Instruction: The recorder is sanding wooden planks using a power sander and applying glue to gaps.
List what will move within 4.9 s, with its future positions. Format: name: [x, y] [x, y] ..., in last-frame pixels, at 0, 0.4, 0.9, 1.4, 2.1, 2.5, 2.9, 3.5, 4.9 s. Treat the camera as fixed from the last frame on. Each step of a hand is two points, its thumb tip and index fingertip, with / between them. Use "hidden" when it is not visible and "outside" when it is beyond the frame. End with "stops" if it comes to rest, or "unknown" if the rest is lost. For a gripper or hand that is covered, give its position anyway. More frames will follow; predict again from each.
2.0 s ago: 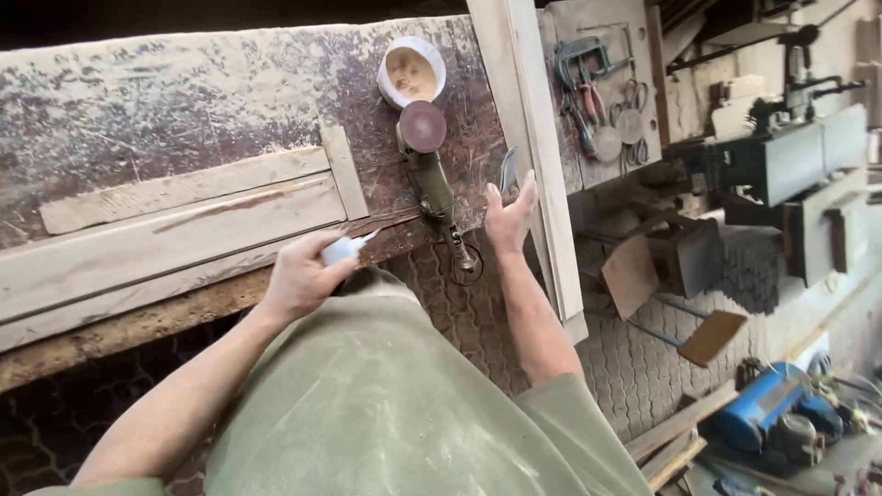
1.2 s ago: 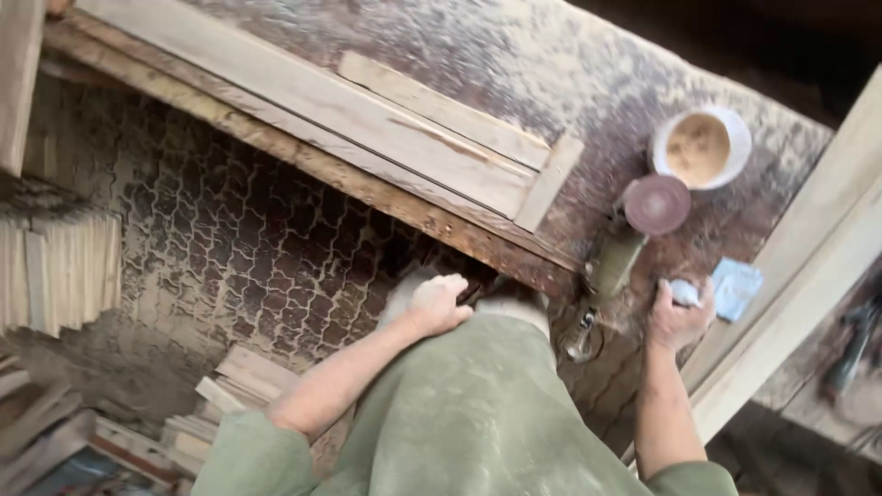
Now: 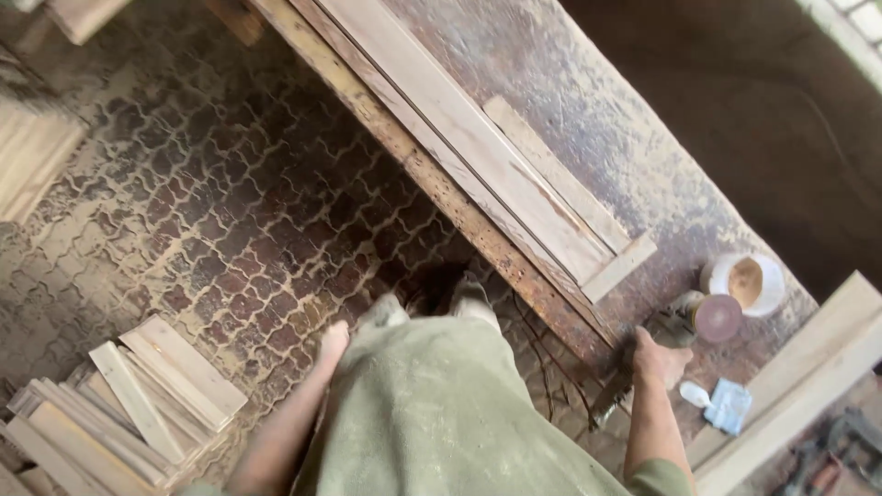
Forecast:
power disc sander: [668, 335] [628, 291] [451, 131] [395, 104] outside outside outside outside [507, 185]
left hand: [353, 329]/[353, 335] [433, 276]/[427, 265] [384, 187]/[392, 175] [330, 164]/[335, 160] outside outside outside outside [493, 194]/[480, 202]
right hand: [635, 331]/[676, 351] [579, 299]/[607, 289] [438, 99]/[455, 106] [384, 91]/[393, 99] outside outside outside outside [492, 174]/[495, 175]

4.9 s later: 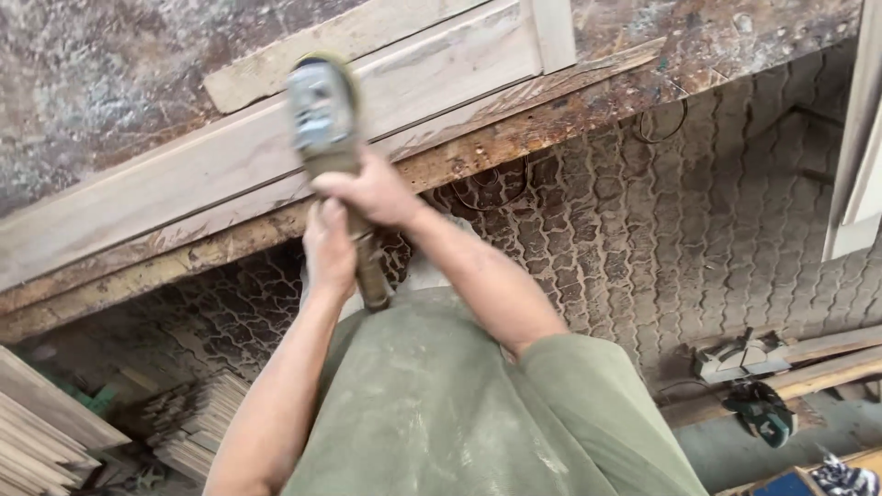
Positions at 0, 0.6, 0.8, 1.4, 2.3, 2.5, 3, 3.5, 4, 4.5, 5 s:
power disc sander: [332, 158] [499, 93] [398, 136] outside [418, 157] [497, 126] [179, 237] outside [178, 255] [503, 131] [160, 265]
left hand: [338, 198]/[350, 190] [488, 147]/[465, 140] [390, 186]/[387, 179] outside/[22, 337] [403, 196]/[399, 185] [471, 174]/[463, 166] [171, 284]/[201, 269] outside/[27, 343] [180, 292]/[193, 276] [468, 190]/[453, 160] [163, 310]/[184, 290]
right hand: [308, 183]/[316, 156] [487, 134]/[473, 112] [406, 154]/[394, 140] outside [400, 170]/[394, 150] [494, 135]/[480, 114] [181, 256]/[185, 243] outside [137, 287]/[171, 259] [503, 151]/[496, 129] [147, 297]/[153, 283]

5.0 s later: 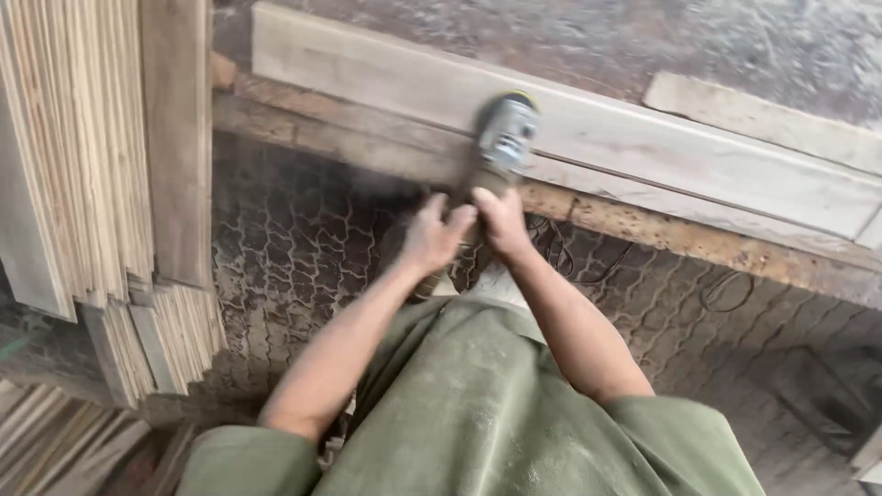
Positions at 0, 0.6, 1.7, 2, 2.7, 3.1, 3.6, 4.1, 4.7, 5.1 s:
power disc sander: [493, 172] [290, 143] [739, 370] [708, 399] outside outside outside hidden hidden hidden
pale wooden plank with a brown streak: [565, 121] [565, 121] [565, 121] [565, 121] [565, 121] [565, 121] [565, 121] [565, 121] [522, 112] [504, 130]
left hand: [475, 211]/[456, 200] [276, 178]/[298, 171] [682, 419]/[677, 369] [677, 477]/[682, 442] [576, 373]/[561, 357] [569, 369]/[557, 367] [527, 331]/[508, 320] [444, 344]/[432, 339] [438, 345]/[438, 341] [283, 242]/[267, 248]
right hand: [467, 191]/[466, 181] [262, 167]/[289, 155] [739, 383]/[734, 372] [694, 474]/[716, 435] [870, 364]/outside outside outside [574, 255]/[571, 229] [507, 106]/[542, 110] [489, 127]/[531, 130]

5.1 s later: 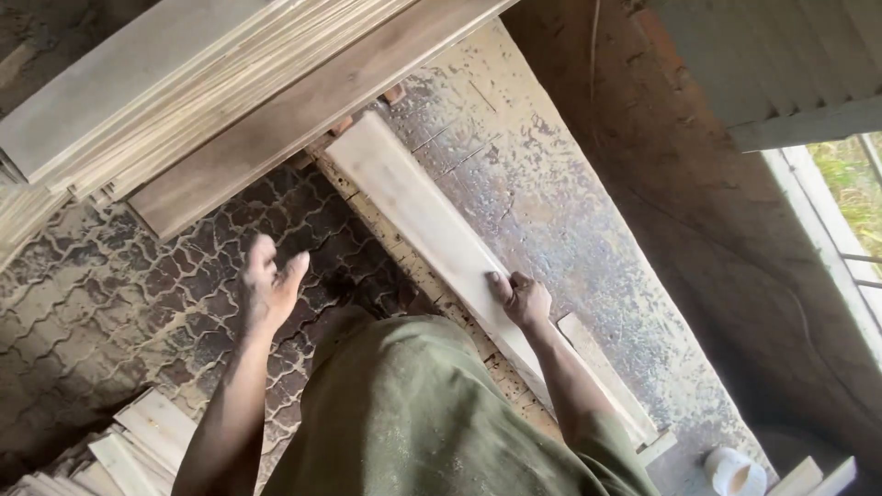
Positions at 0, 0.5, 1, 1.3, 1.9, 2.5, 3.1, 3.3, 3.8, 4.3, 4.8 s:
pale wooden plank with a brown streak: [480, 280] [402, 246] [268, 90] [279, 93] [368, 259] stops
pale grooved wooden plank: [835, 478] [835, 478] [835, 478] [835, 478] [835, 478] [835, 478] [835, 478] outside outside outside outside
left hand: [303, 252]/[277, 246] [138, 333]/[150, 337] [162, 270]/[146, 254] [125, 221]/[141, 240] unknown
right hand: [488, 277]/[503, 293] [358, 242]/[387, 241] [267, 100]/[272, 81] [290, 119]/[323, 122] [344, 316]/[352, 318] outside/[462, 495] outside outside outside outside [563, 474]/[583, 439]

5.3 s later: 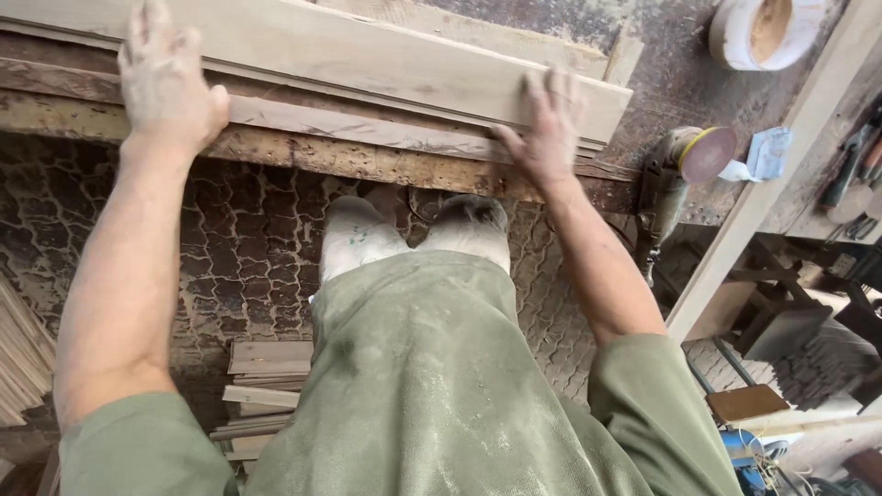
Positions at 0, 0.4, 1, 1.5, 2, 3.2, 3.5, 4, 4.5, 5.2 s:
power disc sander: [670, 186] [670, 186] [670, 186] [670, 186] [681, 186] [233, 148] [305, 185] [424, 165] [493, 162] [576, 155]
pale grooved wooden plank: [338, 55] [316, 73] [327, 68] [300, 61] stops
left hand: [199, 85]/[188, 53] [188, 70]/[197, 31] [176, 88]/[160, 62] [384, 215]/[358, 200] [383, 190]/[364, 191] [280, 249]/[272, 228] [345, 278]/[321, 272] [414, 207]/[410, 179] [498, 187]/[497, 190] [553, 173]/[538, 175]
right hand: [495, 127]/[527, 72] [499, 138]/[511, 88] [490, 133]/[497, 80] [618, 217]/[668, 209] [660, 190]/[686, 184] [227, 198]/[204, 108] [281, 230]/[299, 174] [395, 185]/[396, 156] [464, 175]/[460, 154] [546, 161]/[544, 145]

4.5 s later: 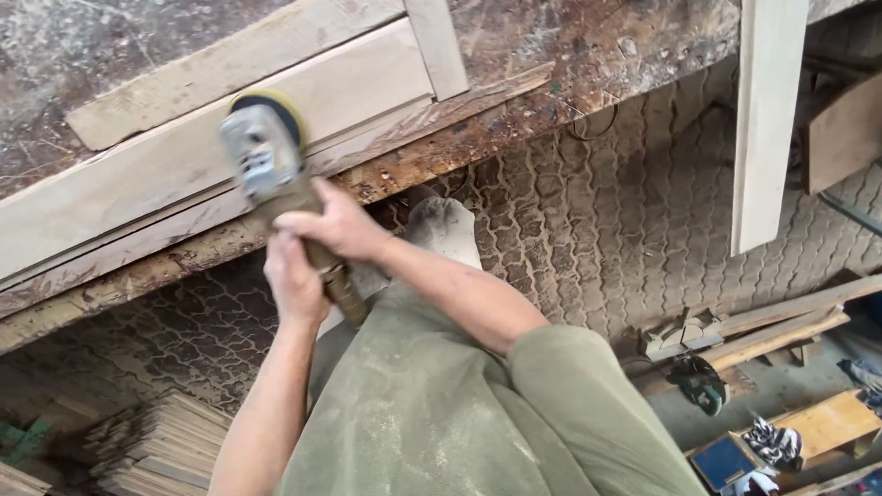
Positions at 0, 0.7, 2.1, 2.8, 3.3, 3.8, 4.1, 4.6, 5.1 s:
power disc sander: [287, 200] [386, 127] outside [350, 166] outside [82, 301] [367, 178] [31, 332] outside
left hand: [298, 228]/[324, 220] [372, 166]/[382, 166] outside [366, 203]/[372, 175] outside [123, 321]/[146, 308] [348, 221]/[360, 201] [49, 356]/[87, 340] [8, 391]/[42, 364]
right hand: [273, 228]/[278, 198] [360, 154]/[361, 131] outside [396, 162]/[360, 178] outside [123, 308]/[128, 282] [421, 178]/[405, 163] [92, 321]/[89, 309] outside

